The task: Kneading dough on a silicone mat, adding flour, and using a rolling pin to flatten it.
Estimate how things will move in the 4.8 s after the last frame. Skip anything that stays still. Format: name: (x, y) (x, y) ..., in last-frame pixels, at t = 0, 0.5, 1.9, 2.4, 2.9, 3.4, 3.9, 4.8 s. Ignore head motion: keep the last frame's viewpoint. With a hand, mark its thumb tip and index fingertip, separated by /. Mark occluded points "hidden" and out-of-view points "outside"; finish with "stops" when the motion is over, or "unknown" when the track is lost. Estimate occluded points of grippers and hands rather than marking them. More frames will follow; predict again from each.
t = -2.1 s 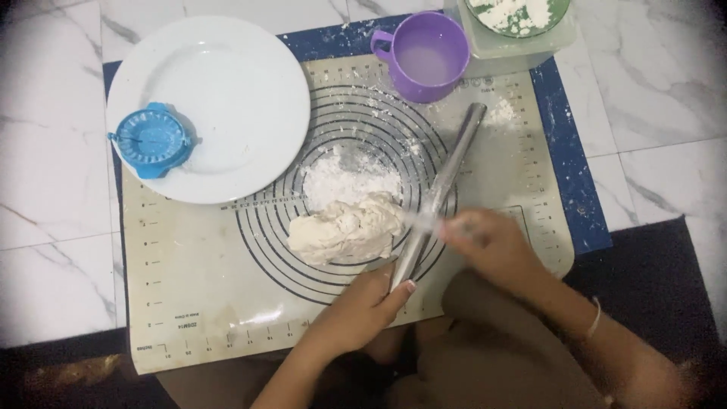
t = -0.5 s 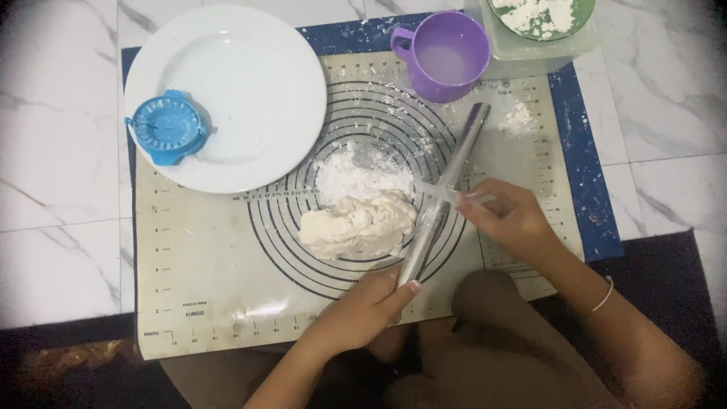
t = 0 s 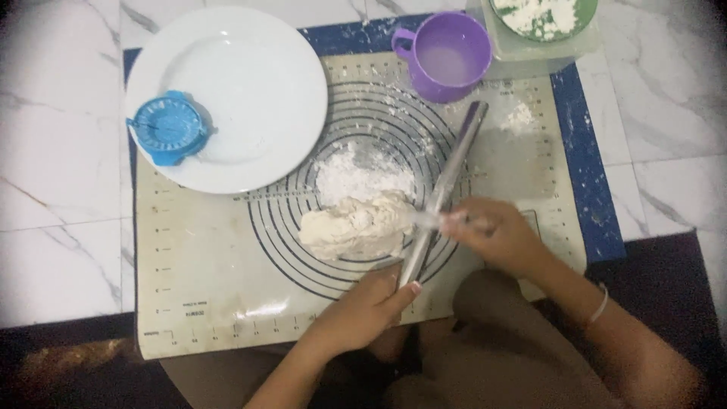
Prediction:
clear plastic scraper knife: (446, 220) (465, 181) (446, 227) (443, 239) (447, 219) (440, 239) (449, 215) (450, 209)
left hand: (412, 284)/(414, 294) (413, 287)/(404, 310) (416, 293)/(409, 300) (413, 294)/(412, 299) (412, 295)/(415, 289) (411, 296)/(409, 303) (412, 295)/(420, 287) (414, 298)/(416, 292)
right hand: (448, 230)/(445, 223) (468, 193)/(468, 186) (456, 238)/(448, 232) (449, 251)/(450, 256) (456, 232)/(452, 222) (449, 256)/(443, 247) (457, 227)/(456, 219) (459, 224)/(449, 214)

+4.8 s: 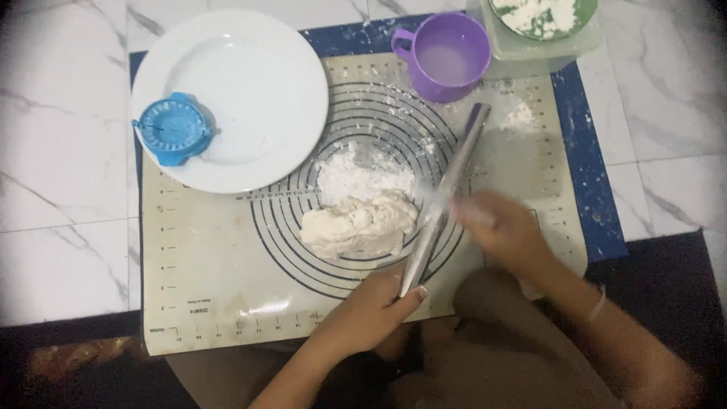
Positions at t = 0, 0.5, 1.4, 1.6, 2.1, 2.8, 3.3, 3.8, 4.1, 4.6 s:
clear plastic scraper knife: (454, 206) (462, 196) (460, 175) (448, 223) (447, 207) (461, 143) (455, 172) (484, 122) (475, 153) (493, 120)
left hand: (419, 294)/(420, 288) (419, 292)/(415, 306) (419, 294)/(408, 307) (419, 294)/(409, 306) (420, 297)/(410, 305) (420, 297)/(406, 312) (419, 297)/(407, 310) (416, 290)/(412, 297) stops
right hand: (464, 221)/(454, 211) (467, 210)/(464, 203) (463, 189)/(461, 180) (452, 236)/(475, 255) (455, 218)/(448, 212) (464, 156)/(463, 152) (460, 177)/(457, 181) (491, 137)/(485, 130) (481, 164)/(476, 160) (497, 131)/(493, 126)

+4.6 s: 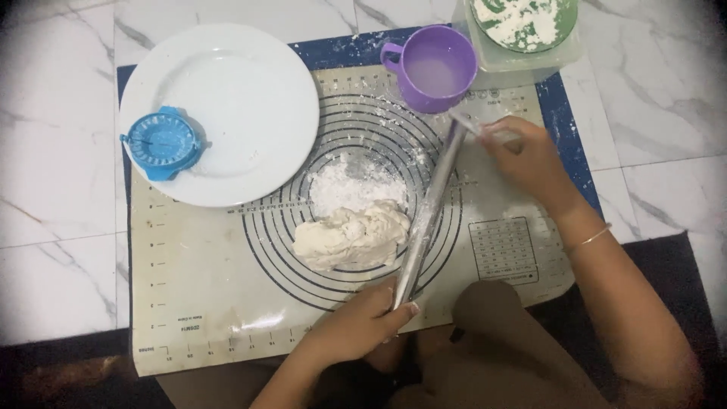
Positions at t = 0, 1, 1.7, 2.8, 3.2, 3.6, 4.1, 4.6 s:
clear plastic scraper knife: (480, 132) (444, 247) (450, 230) (454, 216) (453, 217) (449, 219) (441, 246) (451, 226)
left hand: (411, 308)/(408, 312) (413, 304)/(411, 296) (408, 307)/(405, 299) (413, 311)/(411, 293) (415, 313)/(414, 302) (414, 313)/(412, 295) (409, 313)/(407, 298) (408, 315)/(405, 306)
right hand: (485, 142)/(481, 137) (451, 258)/(446, 258) (454, 243)/(448, 228) (459, 231)/(459, 219) (459, 234)/(459, 221) (456, 233)/(454, 228) (445, 258)/(447, 260) (458, 238)/(455, 229)

